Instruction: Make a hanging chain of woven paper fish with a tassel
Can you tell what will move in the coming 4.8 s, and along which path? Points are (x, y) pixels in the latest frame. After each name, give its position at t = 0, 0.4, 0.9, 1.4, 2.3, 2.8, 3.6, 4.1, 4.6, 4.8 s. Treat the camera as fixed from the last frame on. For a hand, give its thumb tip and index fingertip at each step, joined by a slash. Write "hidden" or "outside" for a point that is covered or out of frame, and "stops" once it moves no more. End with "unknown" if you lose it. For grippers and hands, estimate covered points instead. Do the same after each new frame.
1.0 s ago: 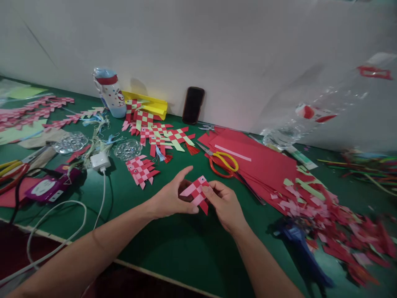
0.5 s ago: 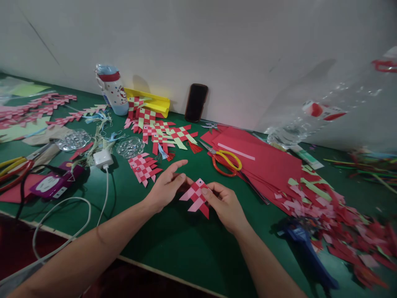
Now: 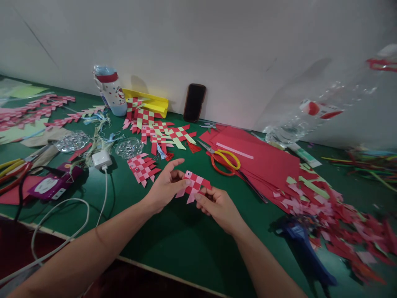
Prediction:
red and pink woven paper fish: (194, 185) (191, 181) (197, 194) (193, 237) (203, 256) (188, 243) (208, 257) stops
blue hot glue gun: (300, 238) (300, 238) (300, 238) (300, 238) (364, 259) (348, 247) (353, 263) outside outside outside
left hand: (192, 180)/(184, 161) (188, 176)/(182, 162) (185, 178)/(185, 162) (178, 241)/(191, 197) (185, 238)/(197, 238) (172, 218)/(180, 208) (204, 239)/(210, 224) (283, 227)/(276, 226) (273, 204)/(276, 204) (234, 203)/(244, 198)
right hand: (194, 194)/(197, 200) (203, 185)/(197, 190) (202, 185)/(203, 204) (209, 208)/(211, 225) (355, 275)/(351, 255) (351, 269)/(353, 246) (357, 282)/(351, 264) outside outside outside

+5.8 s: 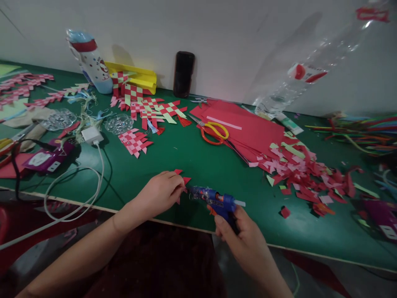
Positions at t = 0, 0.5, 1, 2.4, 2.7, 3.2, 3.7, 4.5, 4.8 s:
blue hot glue gun: (220, 204) (219, 204) (217, 203) (223, 205) (245, 209) (297, 226) (299, 226) (282, 208) (277, 203)
left hand: (182, 185)/(182, 191) (183, 186)/(182, 191) (182, 186)/(183, 190) (176, 187)/(185, 192) (182, 208)/(186, 197) (181, 226)/(194, 197) (162, 199)/(173, 197) (170, 179)/(171, 162) (171, 180)/(176, 163)
right hand: (217, 216)/(213, 209) (216, 214)/(213, 211) (216, 214)/(213, 210) (220, 216)/(217, 215) (240, 219)/(233, 221) (289, 236)/(280, 235) (286, 233)/(272, 229) unknown

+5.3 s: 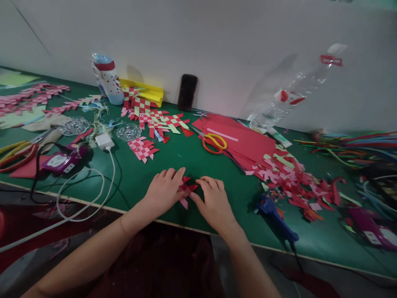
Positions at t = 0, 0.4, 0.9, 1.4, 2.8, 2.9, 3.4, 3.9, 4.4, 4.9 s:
red and pink woven paper fish: (185, 190) (184, 189) (182, 195) (182, 202) (185, 222) (187, 225) (199, 230) (212, 197) (187, 149) (187, 149)
left hand: (183, 189)/(184, 170) (185, 189)/(184, 168) (177, 191)/(188, 169) (181, 192)/(187, 170) (184, 214)/(194, 191) (188, 218)/(196, 194) (195, 227)/(207, 205) (204, 194)/(205, 163) (191, 152)/(184, 139) (189, 151)/(183, 143)
right hand: (194, 192)/(196, 183) (197, 190)/(194, 188) (196, 191)/(194, 184) (197, 198)/(194, 199) (198, 219)/(190, 209) (200, 221)/(192, 214) (209, 231)/(201, 215) (216, 193)/(214, 182) (190, 158)/(189, 165) (193, 158)/(191, 170)

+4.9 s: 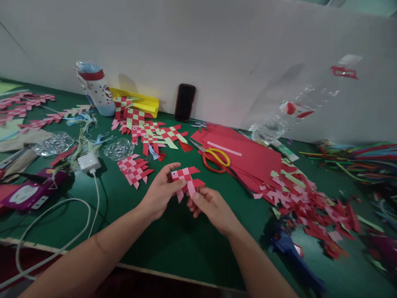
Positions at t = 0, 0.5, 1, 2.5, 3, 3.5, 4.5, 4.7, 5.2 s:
red and pink woven paper fish: (185, 180) (183, 176) (180, 174) (205, 184) (176, 191) (138, 179) stops
left hand: (188, 179)/(180, 165) (187, 175)/(179, 165) (184, 173)/(176, 165) (201, 207)/(193, 172) (147, 233)/(142, 244) (120, 222)/(131, 205) (132, 226)/(139, 212) (134, 229)/(139, 214) (134, 230)/(138, 213)
right hand: (193, 190)/(190, 200) (184, 196)/(185, 201) (191, 193)/(189, 203) (212, 177)/(211, 177) (178, 183)/(182, 185) (139, 170)/(146, 170) (185, 185)/(182, 182) (192, 199)/(186, 194) (302, 270)/(303, 260)

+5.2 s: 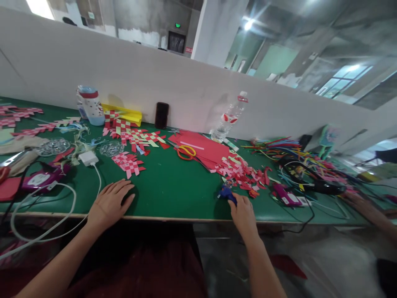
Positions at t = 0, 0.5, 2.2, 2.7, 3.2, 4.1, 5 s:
red and pink woven paper fish: (132, 166) (132, 166) (132, 166) (136, 166) (162, 181) (178, 177) (182, 174)
blue hot glue gun: (227, 195) (239, 187) (220, 184) (219, 181) (219, 178) (214, 174) (214, 174)
stack of red and pink woven paper fish: (125, 161) (125, 161) (125, 161) (130, 160) (156, 177) (158, 177) (166, 177)
left hand: (132, 194)/(134, 186) (132, 195)/(135, 187) (131, 191)/(136, 183) (134, 171)/(130, 159) (147, 182)/(148, 169) (139, 186)/(140, 174) (133, 177)/(135, 180)
right hand: (230, 197)/(233, 196) (240, 195)/(232, 197) (222, 193)/(224, 188) unknown

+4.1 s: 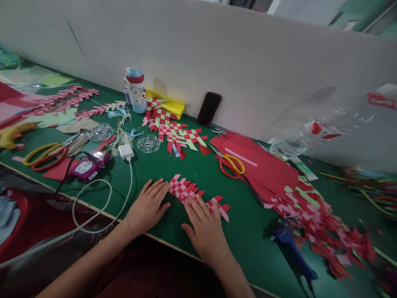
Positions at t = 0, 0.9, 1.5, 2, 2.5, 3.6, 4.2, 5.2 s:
red and pink woven paper fish: (216, 207) (225, 210) (229, 213) stops
blue hot glue gun: (287, 238) (287, 238) (296, 245) (290, 244) (340, 254) (299, 250) (294, 248) (294, 248)
stack of red and pink woven paper fish: (190, 194) (200, 198) (200, 198) (200, 198) (200, 198) (200, 198) (199, 198) (203, 197)
red and pink woven paper fish: (176, 186) (174, 187) (174, 187) (174, 188) (173, 189) (175, 189) (159, 178) (152, 181)
left hand: (167, 201)/(171, 186) (162, 192)/(164, 194) (170, 191)/(166, 184) (168, 191)/(166, 183) (169, 191)/(167, 183) (171, 191)/(166, 187) (159, 182)/(159, 178) (149, 184)/(151, 180)
right hand: (184, 221)/(184, 203) (221, 219)/(218, 210) (293, 255)/(298, 247) (299, 269)/(301, 261) (345, 282)/(316, 271) (297, 261)/(315, 247) (203, 182)/(204, 173) (173, 192)/(176, 180)

